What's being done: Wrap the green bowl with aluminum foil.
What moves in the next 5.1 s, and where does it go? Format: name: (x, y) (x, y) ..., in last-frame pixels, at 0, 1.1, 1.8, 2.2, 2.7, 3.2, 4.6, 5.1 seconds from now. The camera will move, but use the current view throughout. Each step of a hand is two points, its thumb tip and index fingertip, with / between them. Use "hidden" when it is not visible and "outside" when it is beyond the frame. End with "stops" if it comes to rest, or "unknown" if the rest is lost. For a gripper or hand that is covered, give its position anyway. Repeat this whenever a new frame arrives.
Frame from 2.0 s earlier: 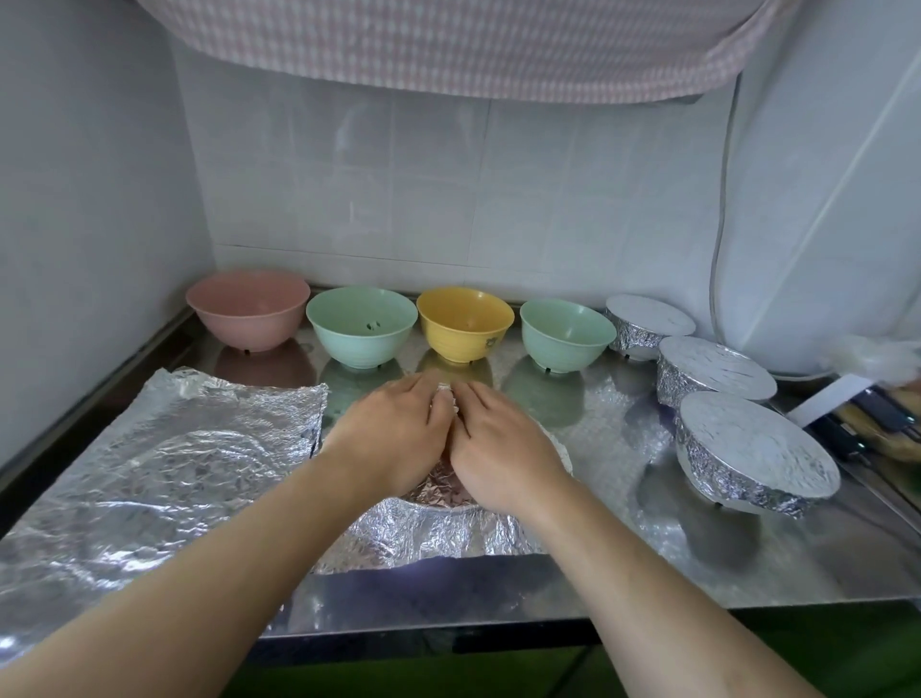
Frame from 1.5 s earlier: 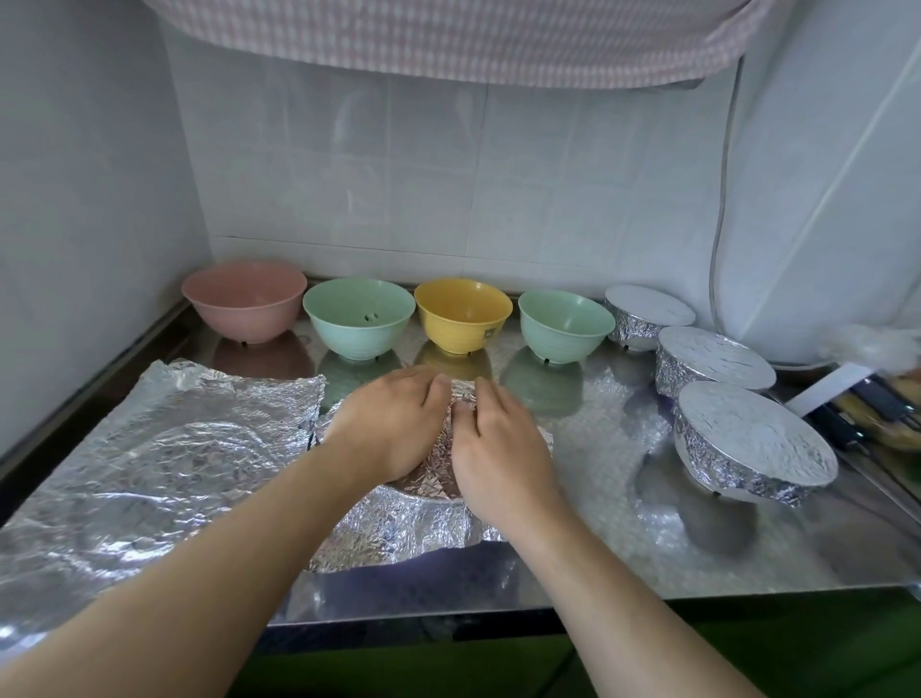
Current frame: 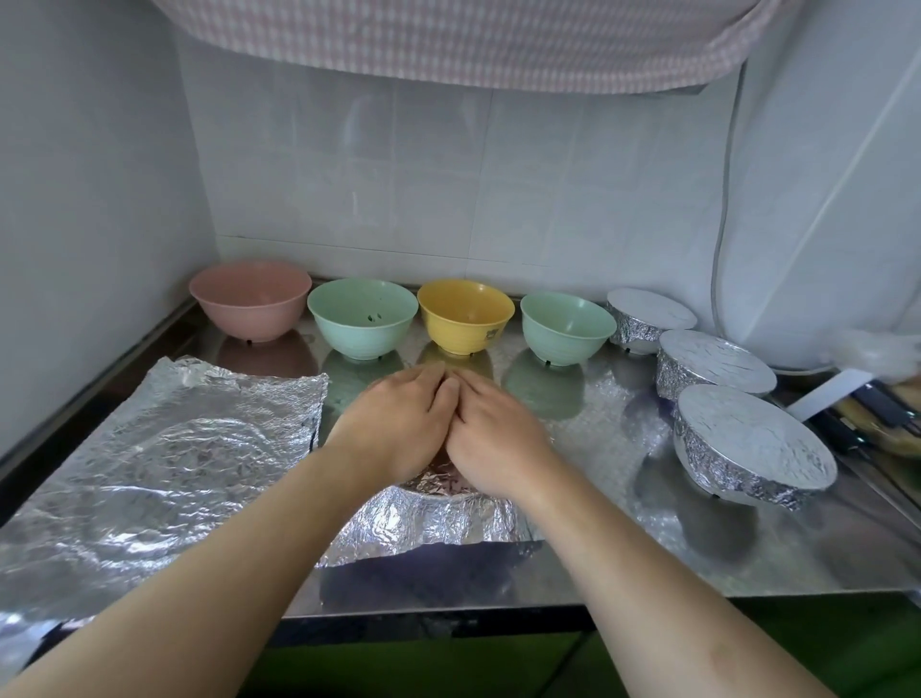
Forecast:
purple bowl covered with aluminum foil: (440, 472) (447, 445) (442, 442) (457, 448) (459, 448) (455, 446) (453, 447) (448, 450)
left hand: (436, 397)/(427, 412) (403, 404)/(405, 418) (454, 435)/(407, 393) (492, 513)/(400, 384) (489, 528)/(389, 370) (485, 526)/(374, 376) (416, 383)/(411, 375) (417, 374)/(438, 366)
right hand: (455, 415)/(449, 406) (480, 408)/(497, 382) (447, 386)/(447, 364) (476, 500)/(493, 388) (475, 510)/(523, 384) (464, 530)/(493, 407) (478, 380)/(459, 368) (483, 373)/(473, 367)

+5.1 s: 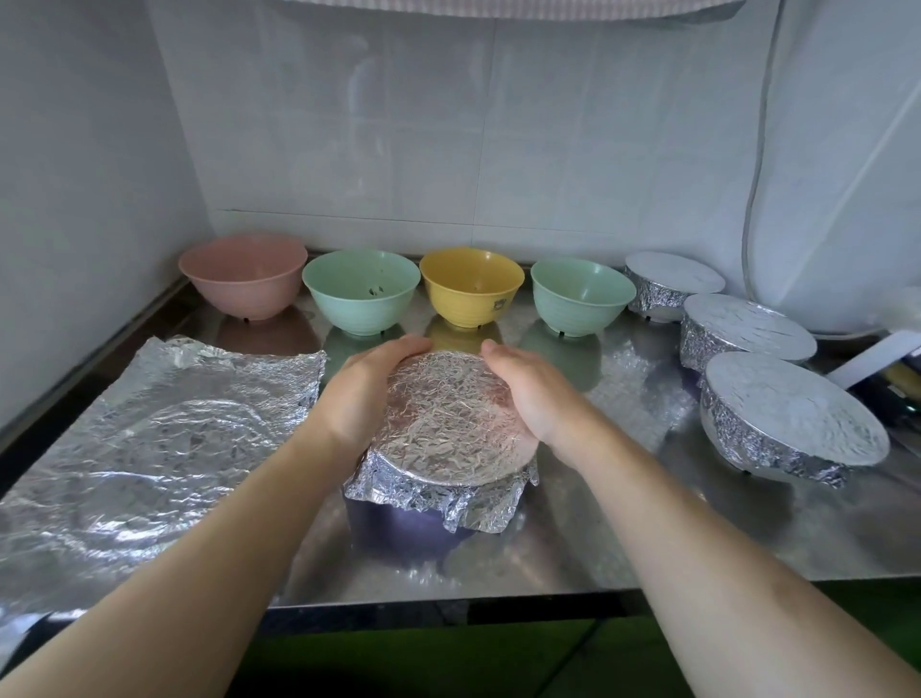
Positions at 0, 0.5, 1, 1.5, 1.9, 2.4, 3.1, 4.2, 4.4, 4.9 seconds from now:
purple bowl covered with aluminum foil: (452, 429) (452, 431) (454, 432) (455, 436) (458, 439) (454, 441) (460, 432) (470, 430) stops
left hand: (414, 348)/(439, 339) (418, 336)/(445, 362) (432, 344)/(444, 347) (382, 359)/(413, 344) (464, 469)/(397, 354) (467, 540)/(386, 346) (482, 521)/(384, 370) (461, 521)/(407, 338) (471, 507)/(401, 343) (480, 506)/(383, 351)
right hand: (488, 345)/(479, 339) (485, 332)/(480, 337) (514, 360)/(494, 354) (530, 373)/(535, 357) (474, 530)/(533, 376) (462, 536)/(537, 364) (472, 510)/(499, 402) (473, 519)/(509, 402) (480, 512)/(509, 403) (479, 494)/(509, 400)

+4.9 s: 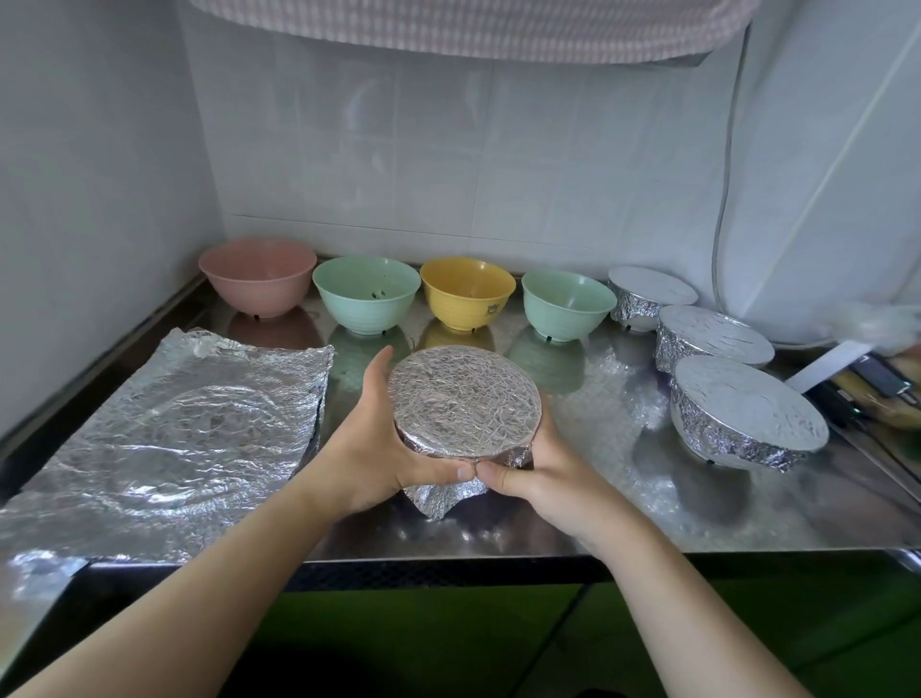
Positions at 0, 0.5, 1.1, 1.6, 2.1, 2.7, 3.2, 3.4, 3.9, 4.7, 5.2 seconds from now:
purple bowl covered with aluminum foil: (465, 412) (465, 412) (466, 410) (466, 411) (467, 411) (481, 409) (480, 406) stops
left hand: (474, 473)/(390, 342) (463, 479)/(400, 348) (459, 472)/(420, 364) (448, 463)/(399, 350) (452, 468)/(407, 360) (501, 443)/(432, 344) (504, 435)/(430, 350) stops
right hand: (473, 468)/(501, 389) (477, 462)/(548, 374) (463, 472)/(507, 385) (478, 468)/(510, 379) (480, 465)/(515, 389) (503, 477)/(525, 446) (508, 501)/(534, 460) (525, 502)/(534, 460) (502, 493)/(533, 452) (487, 462)/(515, 489) (473, 465)/(502, 484)

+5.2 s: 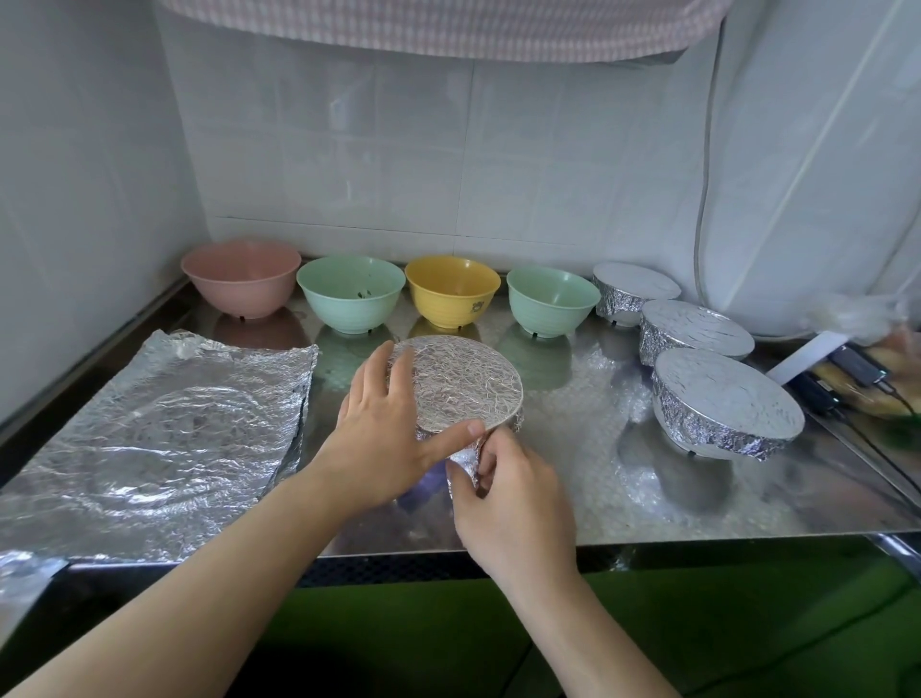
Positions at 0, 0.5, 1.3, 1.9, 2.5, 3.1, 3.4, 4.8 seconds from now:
purple bowl covered with aluminum foil: (459, 394) (460, 394) (461, 393) (461, 393) (471, 394) (476, 392) stops
left hand: (482, 423)/(408, 344) (481, 423)/(407, 345) (482, 428)/(409, 342) (461, 444)/(408, 343) (494, 467)/(462, 319) (497, 441)/(483, 327) (505, 443)/(482, 328) (504, 443)/(477, 331)
right hand: (454, 459)/(482, 477) (471, 470)/(475, 487) (452, 455)/(457, 471) (481, 452)/(482, 461) (480, 463)/(493, 477) (498, 437)/(502, 439) (498, 451)/(502, 456) (521, 457)/(497, 451)

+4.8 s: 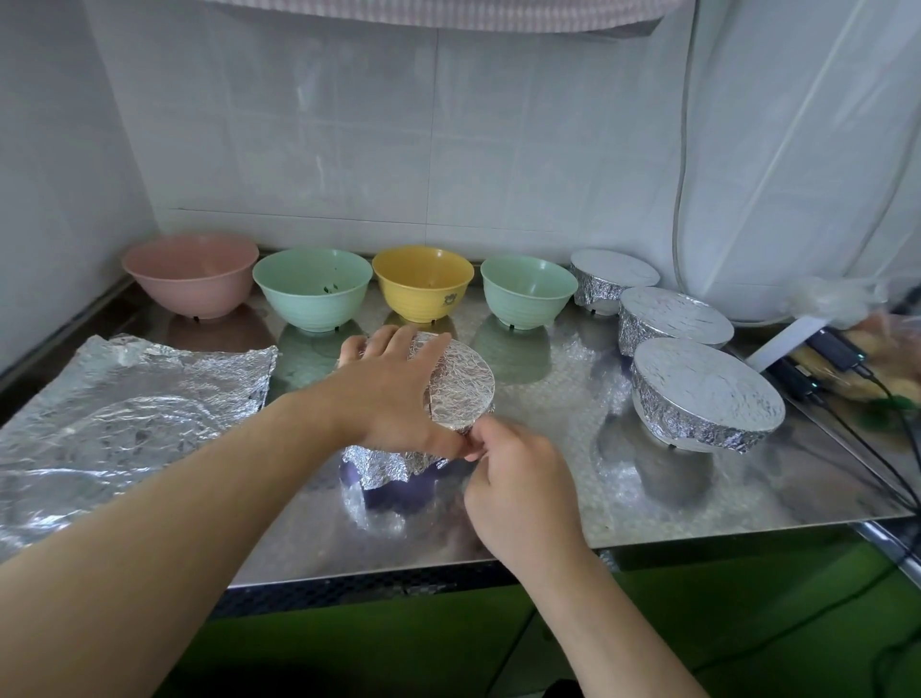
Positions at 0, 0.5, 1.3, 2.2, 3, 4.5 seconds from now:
purple bowl covered with aluminum foil: (446, 396) (419, 398) (427, 404) (413, 409) stops
left hand: (474, 449)/(445, 328) (368, 321)/(378, 331) (365, 345)/(374, 347) (444, 470)/(354, 344) (407, 471)/(365, 453) (379, 466)/(336, 363)
right hand: (492, 464)/(467, 457) (499, 369)/(499, 349) (483, 361)/(453, 366) (464, 332)/(458, 368) (458, 343)/(462, 370) (455, 344)/(458, 371)

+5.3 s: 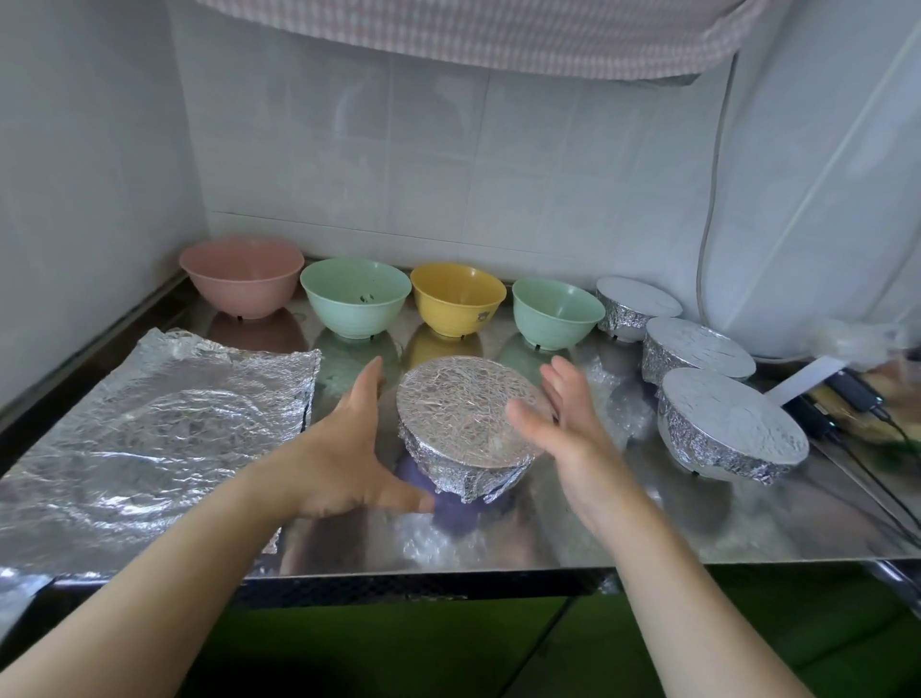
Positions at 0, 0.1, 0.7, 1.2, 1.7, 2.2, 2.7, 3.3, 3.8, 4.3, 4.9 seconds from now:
left hand: (439, 511)/(384, 358) (455, 501)/(388, 344) (474, 498)/(420, 358) (465, 502)/(414, 352) (455, 377)/(424, 358) (410, 373)/(429, 364) (406, 375)/(415, 373) (429, 351)/(457, 354) (413, 374)/(449, 376) (409, 381)/(434, 374) (416, 389)/(439, 380)
right hand: (502, 407)/(544, 356) (490, 467)/(546, 367) (479, 487)/(546, 381) (476, 501)/(556, 375) (561, 383)/(528, 392) (547, 392)/(522, 388) (561, 397)/(536, 394) (560, 405)/(530, 396) (556, 397)/(523, 387) (561, 400)/(529, 387) (552, 406)/(521, 390)

